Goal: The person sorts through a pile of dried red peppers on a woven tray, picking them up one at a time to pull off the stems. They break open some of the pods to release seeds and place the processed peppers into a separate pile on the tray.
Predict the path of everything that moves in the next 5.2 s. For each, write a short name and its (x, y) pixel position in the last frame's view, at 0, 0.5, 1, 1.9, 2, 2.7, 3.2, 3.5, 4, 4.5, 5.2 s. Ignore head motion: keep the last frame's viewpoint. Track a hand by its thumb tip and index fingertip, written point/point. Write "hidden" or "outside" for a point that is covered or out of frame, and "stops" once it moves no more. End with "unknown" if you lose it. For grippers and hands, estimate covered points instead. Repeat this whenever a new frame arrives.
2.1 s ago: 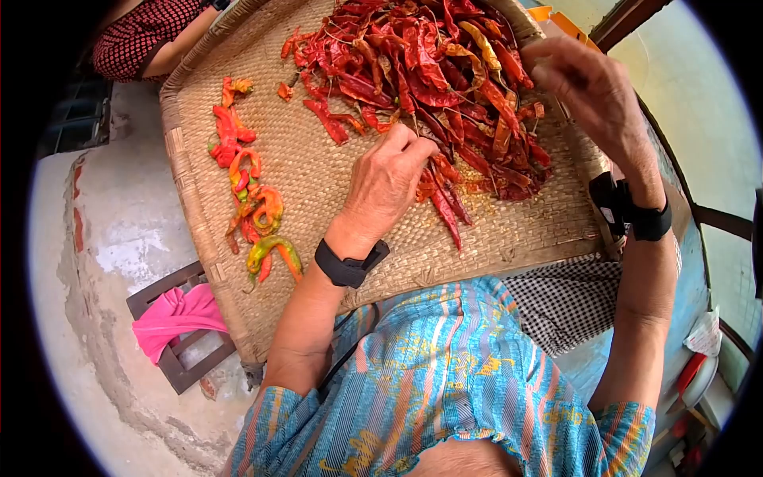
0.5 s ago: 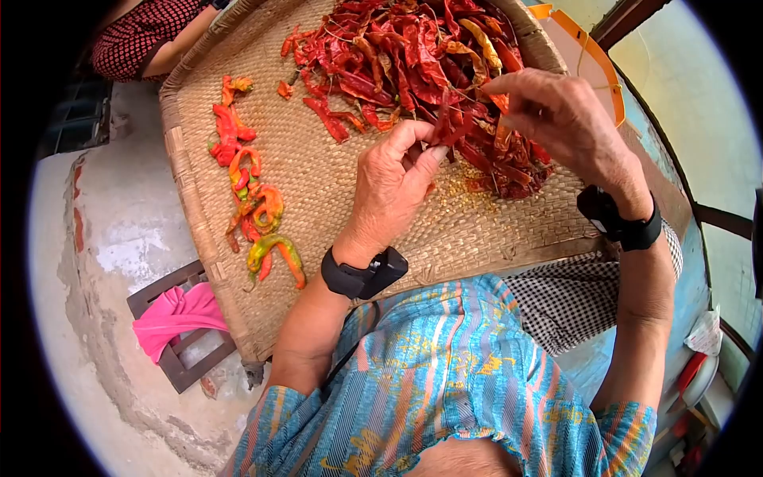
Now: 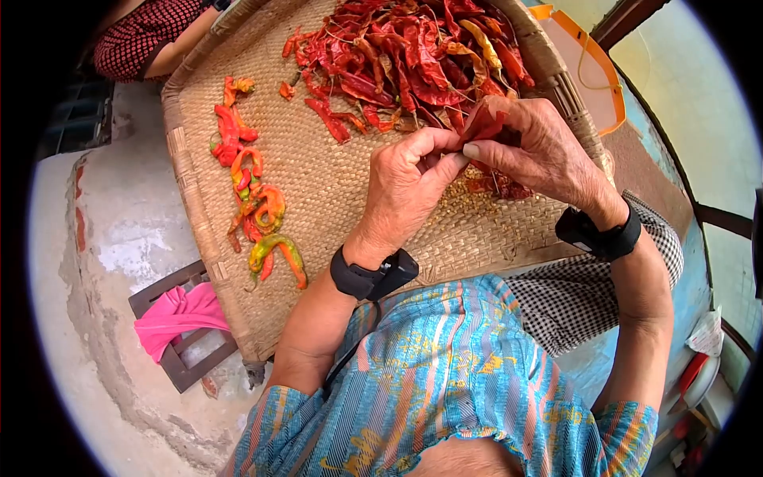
long dried red pepper: (482, 122) (640, 21) hidden hidden hidden hidden hidden hidden hidden hidden hidden
dried red pepper: hidden hidden hidden hidden hidden (471, 119) (612, 26) (592, 70) hidden hidden hidden
dried yellow pepper: (483, 44) (483, 44) (483, 44) (489, 60) (491, 71) (484, 148) (494, 134) (495, 148) (470, 104) (598, 35) hidden
left hand: (459, 150)/(455, 142) (406, 183)/(397, 170) (406, 182)/(401, 172) (487, 32)/(465, 3) (486, 49)/(467, 23) (460, 155)/(457, 141) (468, 141)/(476, 126) (466, 135)/(477, 116) (483, 115)/(484, 82) (488, 99)/(493, 94) (469, 94)/(466, 76)
right hand: (468, 151)/(476, 137) (642, 28)/(644, 19) (512, 97)/(514, 77) (605, 28)/(615, 12) (595, 29)/(600, 11) (489, 131)/(481, 99) (629, 23)/(617, 14) (592, 35)/(595, 20) (503, 125)/(504, 116) (617, 31)/(618, 23) (511, 99)/(519, 93)

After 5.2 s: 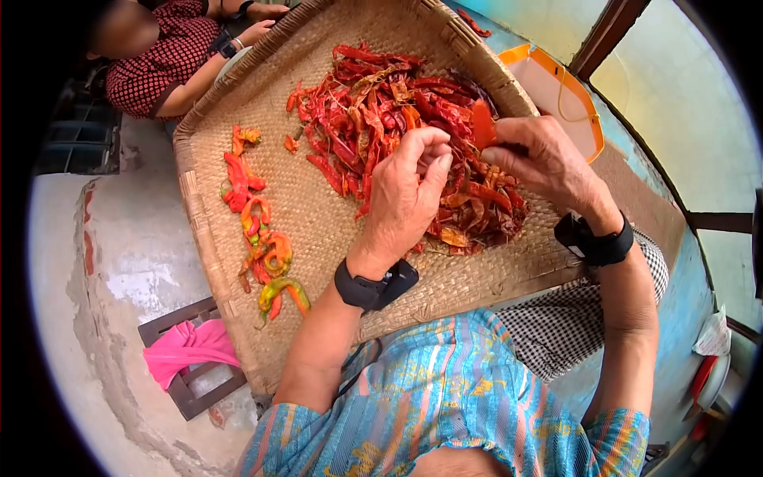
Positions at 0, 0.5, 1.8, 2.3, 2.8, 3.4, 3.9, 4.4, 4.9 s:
dried red pepper: hidden hidden (452, 187) (459, 180) (566, 76) hidden hidden hidden hidden
dark maroon dried pepper: (477, 93) (477, 93) (477, 93) (477, 93) (457, 120) (430, 156) (431, 173) (489, 83) hidden
left hand: (448, 153)/(445, 136) (466, 127)/(470, 118) (439, 188)/(438, 167) (458, 177)/(458, 154) (462, 121)/(480, 94) (449, 157)/(444, 142) (452, 175)/(446, 164) (445, 152)/(447, 146) (465, 144)/(478, 133)
right hand: (485, 153)/(493, 145) (564, 78)/(567, 63) (513, 105)/(511, 103) (477, 191)/(479, 175) (582, 70)/(583, 55) (498, 152)/(481, 116) (471, 185)/(485, 177) (511, 109)/(505, 116) (546, 98)/(547, 84)

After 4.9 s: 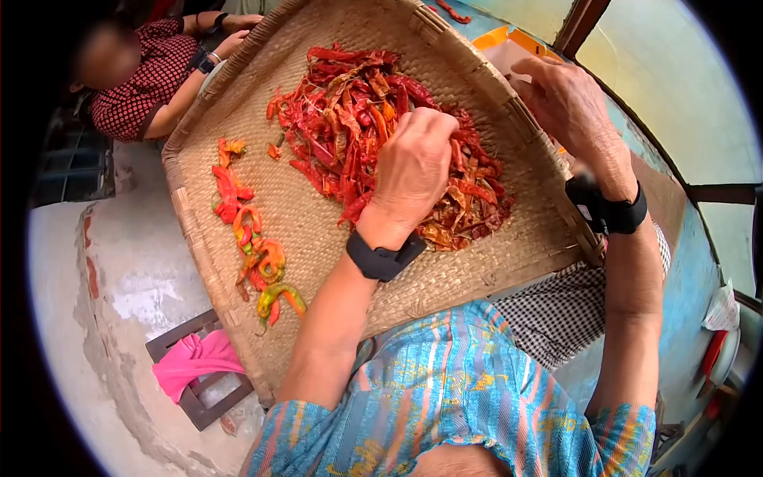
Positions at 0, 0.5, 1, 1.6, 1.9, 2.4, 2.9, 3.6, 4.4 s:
long orange-red dried pepper: hidden (412, 165) (415, 161) (450, 80) (532, 30) hidden hidden hidden hidden
dried red pepper: hidden hidden hidden hidden (488, 125) (483, 121) (478, 117) (444, 117) (531, 34)
left hand: (441, 134)/(453, 121) (419, 164)/(410, 156) (419, 160)/(409, 147) (406, 149)/(404, 138) (419, 138)/(415, 128) (486, 140)/(488, 126) (479, 122)/(474, 112) (444, 123)/(441, 117) (429, 135)/(445, 113)
right hand: (522, 77)/(522, 63) (436, 184)/(442, 163) (443, 156)/(451, 158) (466, 114)/(470, 117) (547, 53)/(555, 50) (514, 77)/(513, 65) (483, 105)/(480, 92) (487, 108)/(481, 77) (515, 62)/(516, 69)

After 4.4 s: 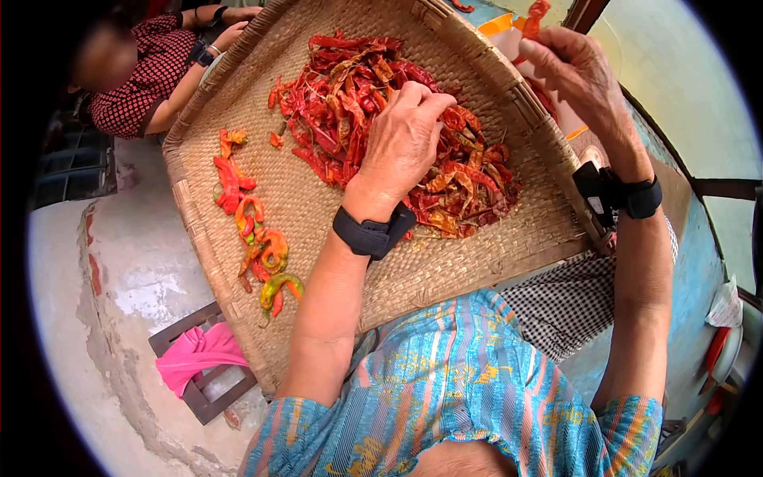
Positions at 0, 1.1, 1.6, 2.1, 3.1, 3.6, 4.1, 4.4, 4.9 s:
broad dried red pepper: hidden (446, 103) (535, 85) hidden hidden hidden hidden hidden hidden
yellow-brown dried pepper: hidden hidden hidden hidden (487, 119) (540, 20) hidden hidden hidden
left hand: (434, 119)/(449, 97) (431, 137)/(424, 124) (419, 139)/(426, 122) (425, 135)/(411, 99) (466, 128)/(464, 113) (460, 175)/(451, 150) (447, 159)/(441, 160) (452, 163)/(444, 144) (451, 177)/(461, 154)
right hand: (520, 45)/(521, 53) (465, 132)/(478, 124) (526, 47)/(531, 39) (479, 114)/(485, 106) (461, 141)/(458, 120) (524, 49)/(524, 72) (455, 162)/(459, 138) (468, 147)/(477, 139) (573, 16)/(583, 24)

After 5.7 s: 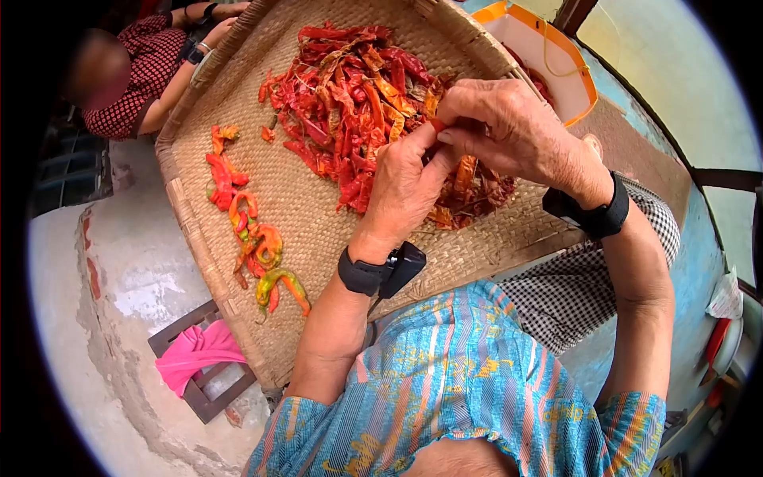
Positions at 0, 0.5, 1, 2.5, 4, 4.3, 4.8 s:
dried orange pepper: (465, 174) (465, 174) (465, 174) (465, 174) (438, 118) (446, 117) (535, 18)
left hand: (457, 147)/(454, 145) (425, 166)/(435, 147) (442, 122)/(439, 111) (467, 168)/(455, 153) (439, 137)/(434, 121) (450, 143)/(443, 132) (449, 180)/(443, 164)
right hand: (448, 137)/(445, 120) (562, 10)/outside (451, 129)/(447, 111) (562, 6)/(565, 3) (480, 94)/(474, 74) (447, 135)/(449, 109) outside/(563, 8)

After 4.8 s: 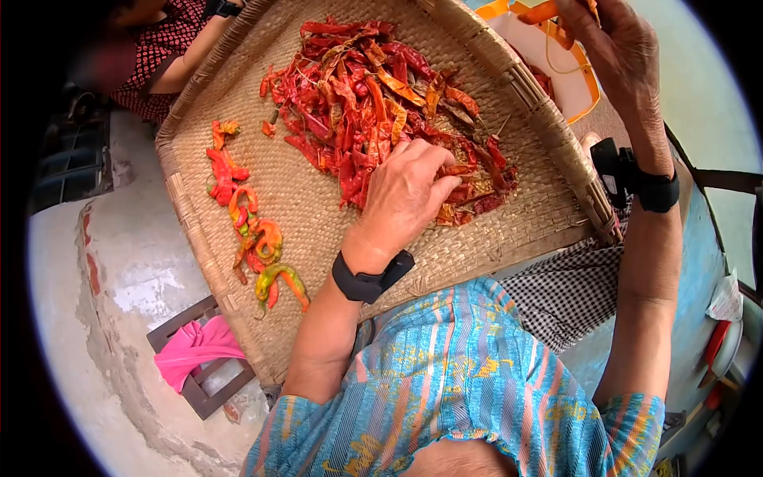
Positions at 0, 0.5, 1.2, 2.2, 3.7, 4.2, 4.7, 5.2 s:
orange-brown dried pepper: hidden (461, 141) (557, 10) hidden hidden hidden hidden hidden
dried red pepper: hidden hidden hidden hidden hidden hidden (470, 130) (550, 24)
left hand: (451, 175)/(445, 159) (439, 156)/(432, 154) (450, 146)/(451, 122) (457, 173)/(458, 158) (470, 129)/(465, 118) (474, 162)/(466, 142) (473, 139)/(460, 123) (463, 137)/(490, 119)
right hand: outside/(567, 4) (478, 94)/(475, 76) (575, 2)/(584, 5) (567, 11)/(578, 16) (486, 89)/(488, 69) (543, 3)/(557, 8) (470, 119)/(470, 90) (556, 6)/(563, 9)

